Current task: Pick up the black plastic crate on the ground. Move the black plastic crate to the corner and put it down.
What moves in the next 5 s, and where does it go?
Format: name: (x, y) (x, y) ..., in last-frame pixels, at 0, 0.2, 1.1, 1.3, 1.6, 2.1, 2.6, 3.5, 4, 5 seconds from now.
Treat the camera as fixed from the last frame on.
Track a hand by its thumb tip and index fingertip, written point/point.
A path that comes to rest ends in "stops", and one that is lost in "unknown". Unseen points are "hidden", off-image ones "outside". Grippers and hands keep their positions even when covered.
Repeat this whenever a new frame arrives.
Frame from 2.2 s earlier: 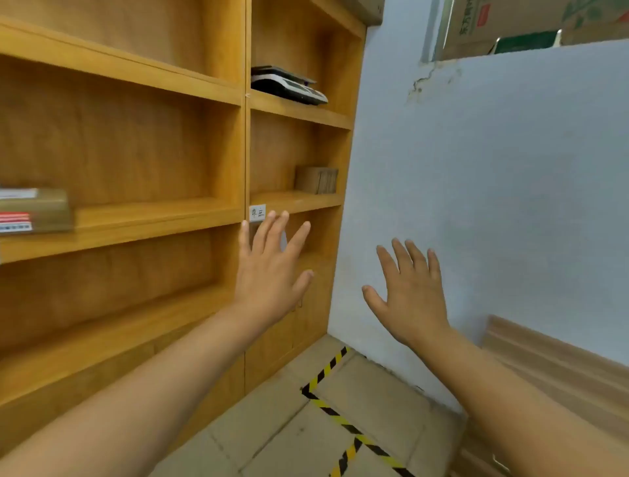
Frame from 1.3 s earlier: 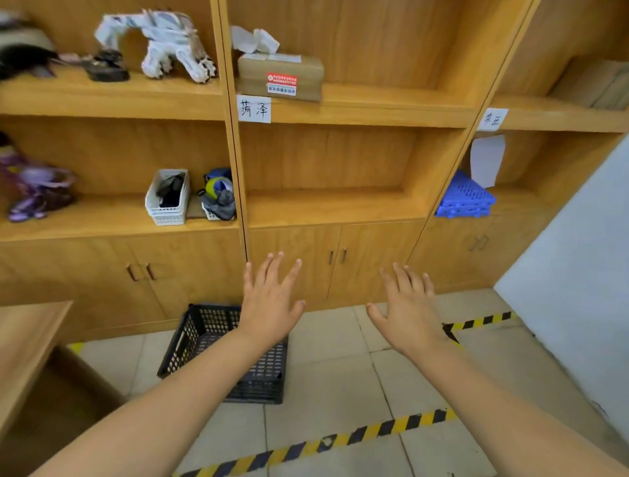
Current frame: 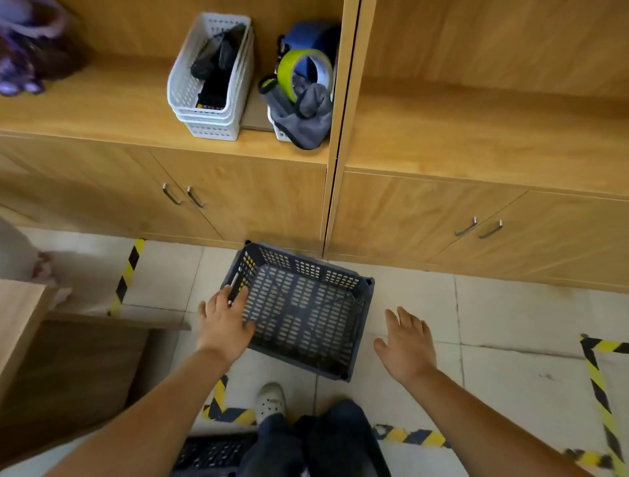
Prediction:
black plastic crate: (300, 310) (300, 310) (291, 312) (300, 320) (330, 344) (437, 420) outside outside outside outside
left hand: (251, 314)/(243, 282) (247, 303)/(239, 278) (236, 277)/(227, 274) (243, 272)/(242, 281) (269, 273)/(276, 287) (389, 280)/(384, 311) outside/(599, 352) outside outside outside
right hand: (376, 335)/(386, 308) (360, 324)/(370, 302) (357, 326)/(363, 307) (377, 335)/(388, 320) (446, 367)/(437, 364) outside outside outside outside outside

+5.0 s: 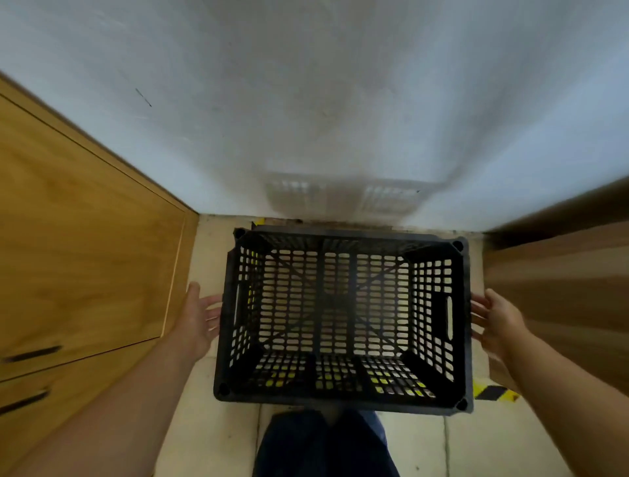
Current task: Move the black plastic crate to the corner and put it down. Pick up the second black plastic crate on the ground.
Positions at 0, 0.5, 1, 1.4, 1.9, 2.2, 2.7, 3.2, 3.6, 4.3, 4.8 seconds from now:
black plastic crate: (342, 315) (336, 304) (336, 283) stops
left hand: (196, 282)/(230, 298) (223, 263)/(246, 276) (253, 274)/(255, 281) (322, 314)/(316, 322) (397, 364)/(394, 371) outside unknown
right hand: (485, 294)/(460, 297) (448, 273)/(430, 275) (449, 279)/(446, 282) (478, 305)/(459, 309) (591, 418)/(562, 415) outside unknown

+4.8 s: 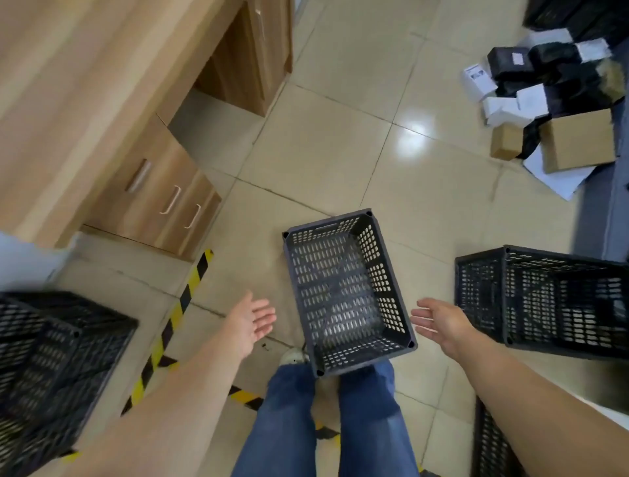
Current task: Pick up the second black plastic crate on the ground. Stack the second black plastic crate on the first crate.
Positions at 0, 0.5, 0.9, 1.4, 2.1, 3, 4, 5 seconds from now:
black plastic crate: (347, 292) (347, 292) (347, 292) (343, 293) (312, 309) (219, 408) outside outside
left hand: (253, 294)/(272, 305) (276, 285)/(296, 291) (278, 278)/(293, 285) (266, 282)/(293, 283) (180, 317)/(225, 310) outside outside outside
right hand: (421, 300)/(415, 303) (407, 270)/(402, 277) (401, 257)/(391, 267) (401, 256)/(386, 269) (380, 241)/(362, 262) (171, 302)/(197, 331) outside outside

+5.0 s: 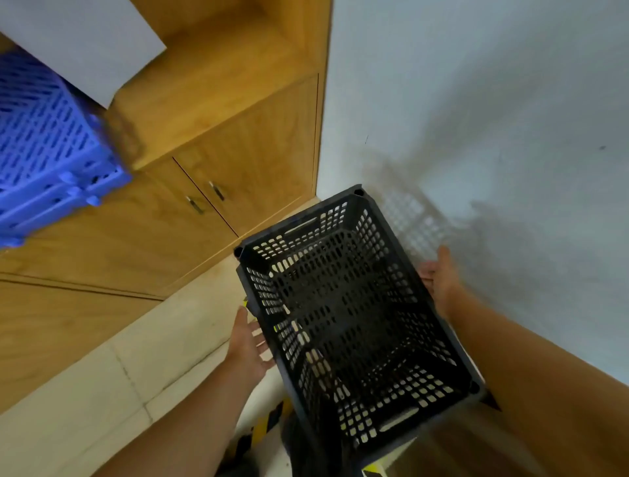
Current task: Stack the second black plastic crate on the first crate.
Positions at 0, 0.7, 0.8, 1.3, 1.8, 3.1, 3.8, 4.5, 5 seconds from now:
black plastic crate: (354, 325) (367, 319) (366, 318) (359, 313) (359, 311) (370, 313) (367, 314) stops
left hand: (246, 305)/(273, 321) (268, 313)/(298, 321) (268, 313)/(298, 321) (243, 243)/(266, 254) (303, 201)/(312, 221) (323, 222)/(329, 245) (281, 263)/(291, 246) (291, 272)/(285, 241) (328, 243)/(332, 207)
right hand: (437, 246)/(411, 268) (449, 231)/(420, 252) (450, 231)/(421, 251) (495, 308)/(463, 312) (479, 392)/(439, 380) (494, 395)/(454, 386) (434, 416)/(440, 414) (402, 407)/(446, 425) (445, 359)/(491, 365)

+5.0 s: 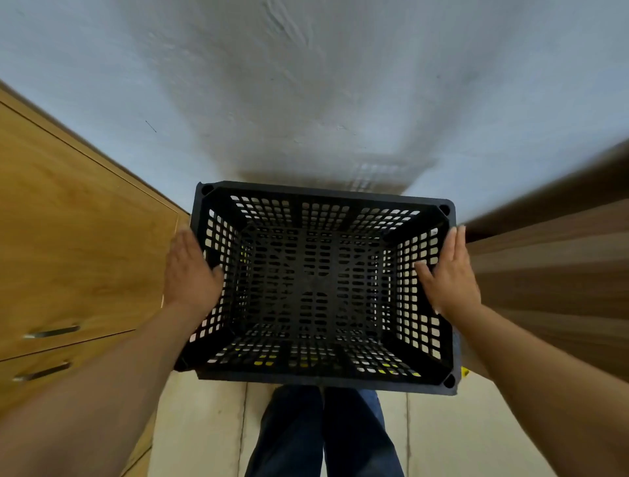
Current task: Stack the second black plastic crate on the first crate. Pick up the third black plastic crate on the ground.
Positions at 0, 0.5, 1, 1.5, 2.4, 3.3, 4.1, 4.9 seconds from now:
left hand: (218, 265)/(182, 229) (223, 227)/(200, 176) (232, 233)/(206, 190) (299, 329)/(279, 284) outside unknown
right hand: (415, 261)/(452, 229) (410, 226)/(438, 187) (426, 237)/(446, 190) (494, 336)/(511, 283) outside unknown

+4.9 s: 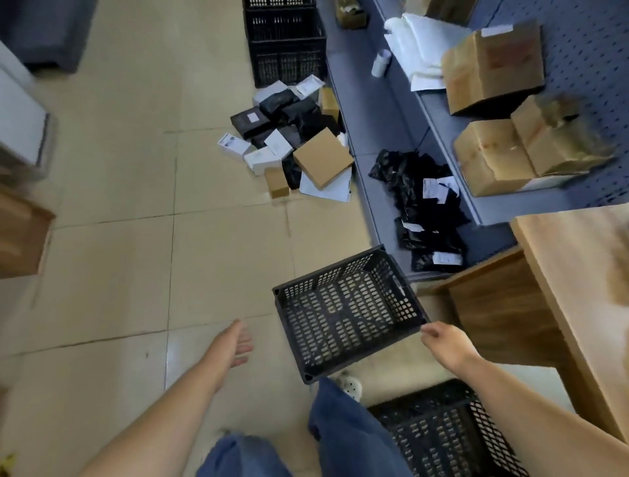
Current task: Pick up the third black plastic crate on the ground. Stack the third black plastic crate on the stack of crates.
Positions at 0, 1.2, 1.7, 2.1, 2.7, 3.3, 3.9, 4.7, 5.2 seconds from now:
black plastic crate: (349, 313) (345, 312) (331, 319) (312, 329) (279, 332) (204, 357) (136, 465) outside outside
left hand: (242, 323)/(253, 328) (265, 321)/(283, 323) (247, 320)/(264, 319) (218, 324)/(238, 321) (125, 369)/(163, 353) outside outside unknown
right hand: (421, 337)/(418, 332) (403, 269)/(396, 283) (397, 275)/(386, 286) (389, 288)/(375, 298) (361, 258)/(347, 278) (258, 232)/(252, 261) (79, 306)/(101, 344) outside outside

